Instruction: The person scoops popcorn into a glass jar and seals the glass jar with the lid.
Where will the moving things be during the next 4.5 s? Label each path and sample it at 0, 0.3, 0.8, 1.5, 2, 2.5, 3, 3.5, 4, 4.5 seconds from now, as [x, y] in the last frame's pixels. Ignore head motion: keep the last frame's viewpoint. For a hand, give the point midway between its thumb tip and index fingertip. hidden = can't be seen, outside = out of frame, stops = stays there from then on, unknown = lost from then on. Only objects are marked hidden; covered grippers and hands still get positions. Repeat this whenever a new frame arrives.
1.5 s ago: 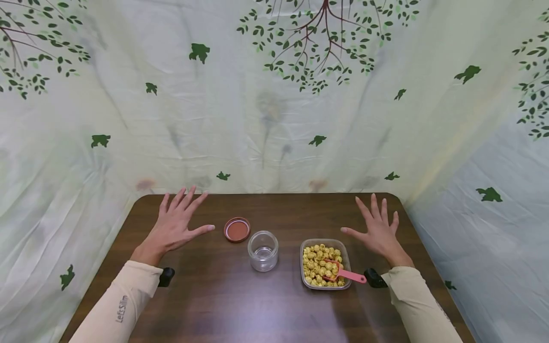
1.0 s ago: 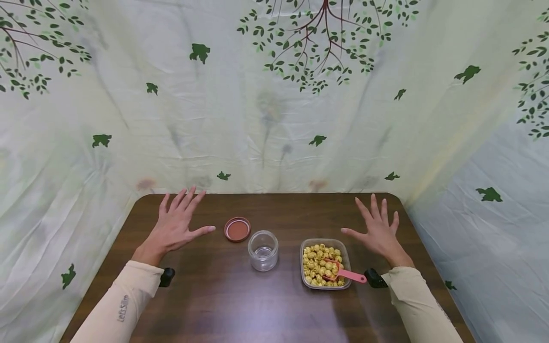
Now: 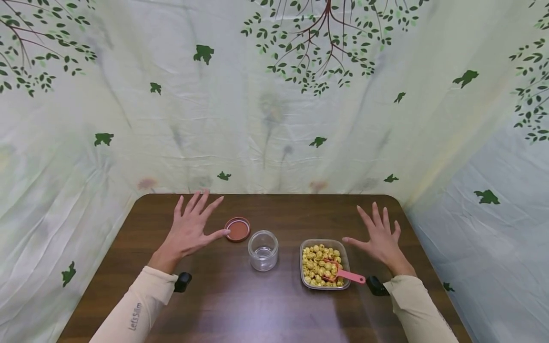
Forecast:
left hand: [218, 215] [234, 222] [269, 243] [294, 253] [302, 257] [303, 261] [299, 265] stops
right hand: [344, 222] [346, 225] [347, 231] [348, 243] [348, 256] [346, 266] stops

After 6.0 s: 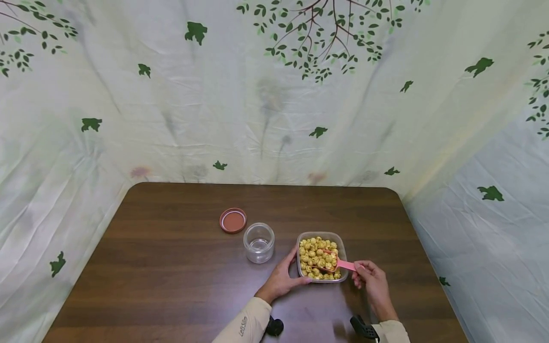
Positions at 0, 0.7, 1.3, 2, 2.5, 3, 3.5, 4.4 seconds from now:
pink plastic scoop: [337, 263] [337, 263] [337, 261] [338, 260] [338, 256] [338, 249] [336, 244] [318, 233]
left hand: [296, 260] [296, 260] [296, 261] [295, 259] [294, 254] [294, 239] [279, 222] [246, 221]
right hand: [346, 264] [347, 264] [348, 264] [351, 261] [353, 257] [353, 251] [351, 244] [333, 233]

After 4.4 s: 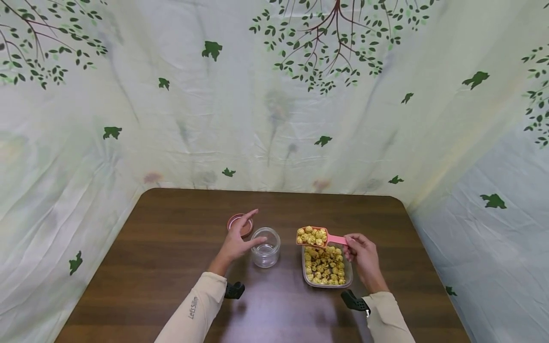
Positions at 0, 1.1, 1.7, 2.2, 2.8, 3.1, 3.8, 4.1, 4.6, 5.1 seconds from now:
pink plastic scoop: [323, 237] [302, 233] [295, 234] [293, 236] [289, 236] [288, 236] stops
left hand: [253, 225] [254, 242] stops
right hand: [338, 238] [317, 230] [310, 230] [307, 232] [303, 232] [302, 231] [302, 228] [302, 227] [299, 226] [297, 228]

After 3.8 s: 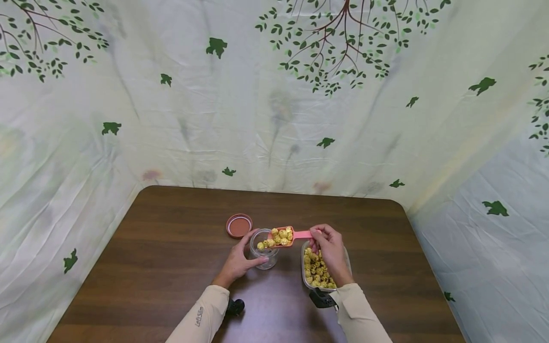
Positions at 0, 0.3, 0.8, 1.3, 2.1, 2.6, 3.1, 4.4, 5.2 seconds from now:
pink plastic scoop: [290, 235] [290, 234] [288, 235] [287, 235] [294, 234] [308, 230] [322, 227] [348, 241] [354, 248]
left hand: [256, 244] [256, 244] [256, 244] [255, 244] [256, 239] [258, 228] [269, 222] [298, 244] [302, 262]
right hand: [303, 230] [303, 229] [300, 228] [299, 230] [309, 228] [324, 226] [340, 225] [364, 241] [370, 246]

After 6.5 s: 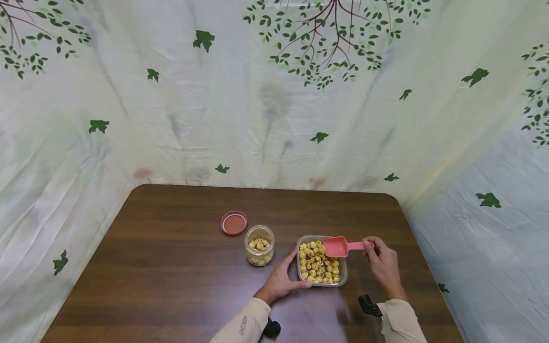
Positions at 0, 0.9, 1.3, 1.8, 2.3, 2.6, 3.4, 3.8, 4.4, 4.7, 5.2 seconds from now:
pink plastic scoop: [343, 247] [334, 247] [331, 249] [328, 253] [327, 254] [327, 256] [324, 256] [325, 256] stops
right hand: [355, 242] [346, 241] [340, 241] [336, 244] [335, 246] [335, 247] [333, 250] [334, 250] [337, 251] stops

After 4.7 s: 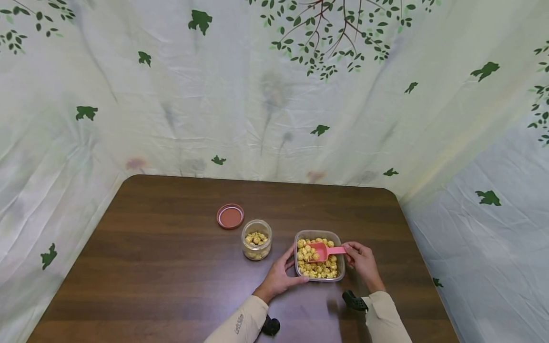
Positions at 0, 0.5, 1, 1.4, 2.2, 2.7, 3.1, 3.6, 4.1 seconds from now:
pink plastic scoop: [325, 252] [327, 251] [330, 250] [331, 250] [335, 246] [337, 239] [334, 236] [328, 229] [320, 224]
left hand: [294, 260] [294, 259] [294, 259] [293, 259] [291, 256] [291, 246] [294, 239] [285, 224] [260, 219]
right hand: [336, 246] [338, 247] [340, 247] [342, 247] [348, 244] [351, 238] [349, 233] [343, 226] [335, 221]

